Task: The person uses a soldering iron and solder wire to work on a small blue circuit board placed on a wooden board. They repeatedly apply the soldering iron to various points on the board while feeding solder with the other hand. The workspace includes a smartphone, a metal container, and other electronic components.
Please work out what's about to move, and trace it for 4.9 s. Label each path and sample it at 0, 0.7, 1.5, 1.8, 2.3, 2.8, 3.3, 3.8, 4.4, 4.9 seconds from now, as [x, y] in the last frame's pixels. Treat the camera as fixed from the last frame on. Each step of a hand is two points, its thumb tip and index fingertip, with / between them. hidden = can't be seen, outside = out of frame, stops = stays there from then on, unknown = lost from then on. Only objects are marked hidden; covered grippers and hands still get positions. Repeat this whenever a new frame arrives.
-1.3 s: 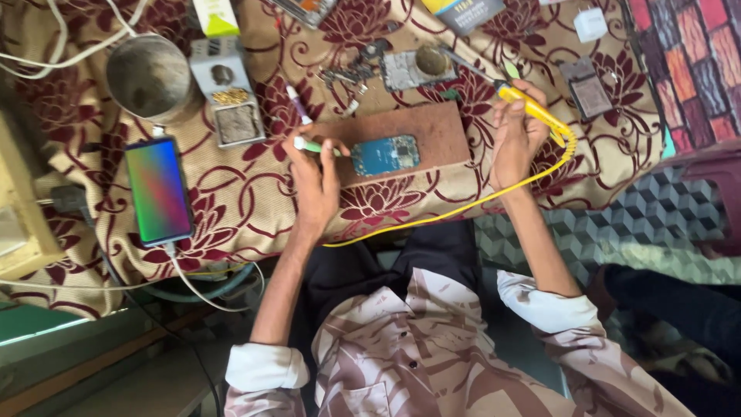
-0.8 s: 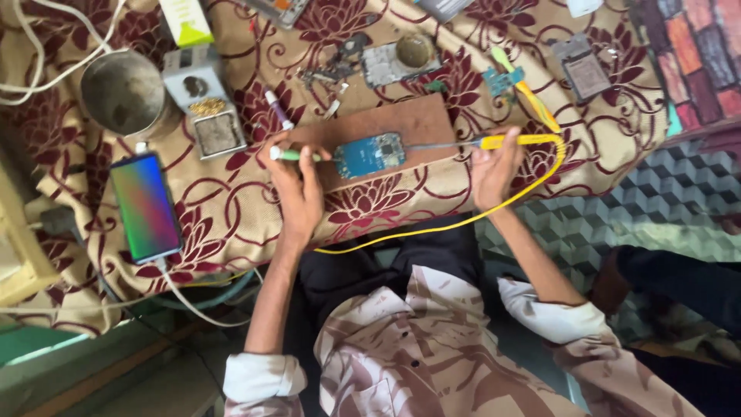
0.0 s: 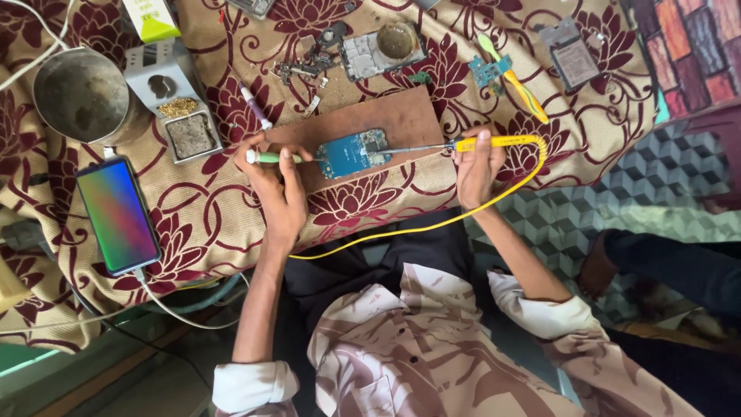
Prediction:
yellow soldering iron: [470, 144] [471, 139] [465, 142] [468, 143] [471, 143] [471, 142] [455, 139] [432, 93] [435, 107] [438, 140]
green screwdriver with white cap: [271, 158] [274, 152] [271, 156] [272, 157] [275, 155] [277, 150] [279, 144] stops
left hand: [284, 152]/[265, 135] [288, 147]/[268, 129] [283, 149]/[264, 133] [285, 150]/[266, 135] [288, 150]/[269, 133] [290, 141]/[272, 126] [290, 135]/[273, 119] stops
right hand: [488, 135]/[469, 139] [487, 128]/[468, 135] [480, 132]/[462, 139] [483, 131]/[466, 139] [485, 130]/[473, 138] [481, 129]/[469, 138] [455, 127]/[461, 141] [407, 106]/[416, 104] [421, 112]/[430, 111] [426, 136]/[434, 136]

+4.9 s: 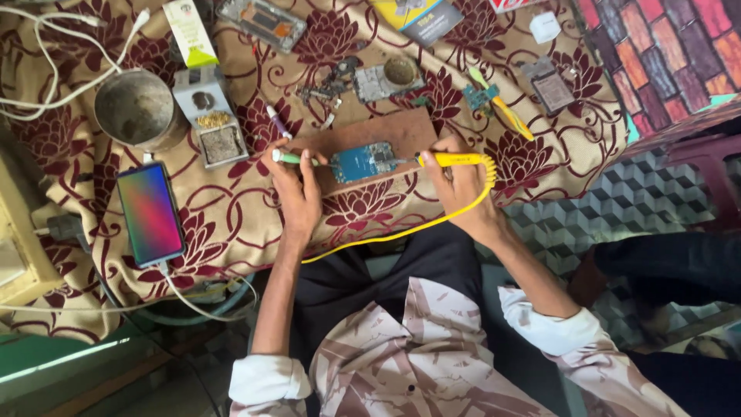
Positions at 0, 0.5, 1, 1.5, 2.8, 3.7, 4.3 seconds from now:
yellow soldering iron: [438, 159] [471, 158] [467, 162] [473, 166] [463, 162] [456, 141] [442, 113]
green screwdriver with white cap: [294, 159] [296, 157] [298, 156] [299, 158] [298, 157] [299, 156] [309, 163]
left hand: [304, 154]/[289, 139] [306, 153]/[292, 138] [310, 150]/[294, 137] [311, 151]/[295, 139] [309, 150]/[293, 136] [310, 149]/[296, 136] [320, 162]/[303, 147]
right hand: [427, 155]/[434, 156] [478, 150]/[467, 153] [475, 154]/[462, 159] [486, 156]/[469, 160] [474, 150]/[460, 157] [457, 129]/[453, 139] [436, 104]/[445, 122]

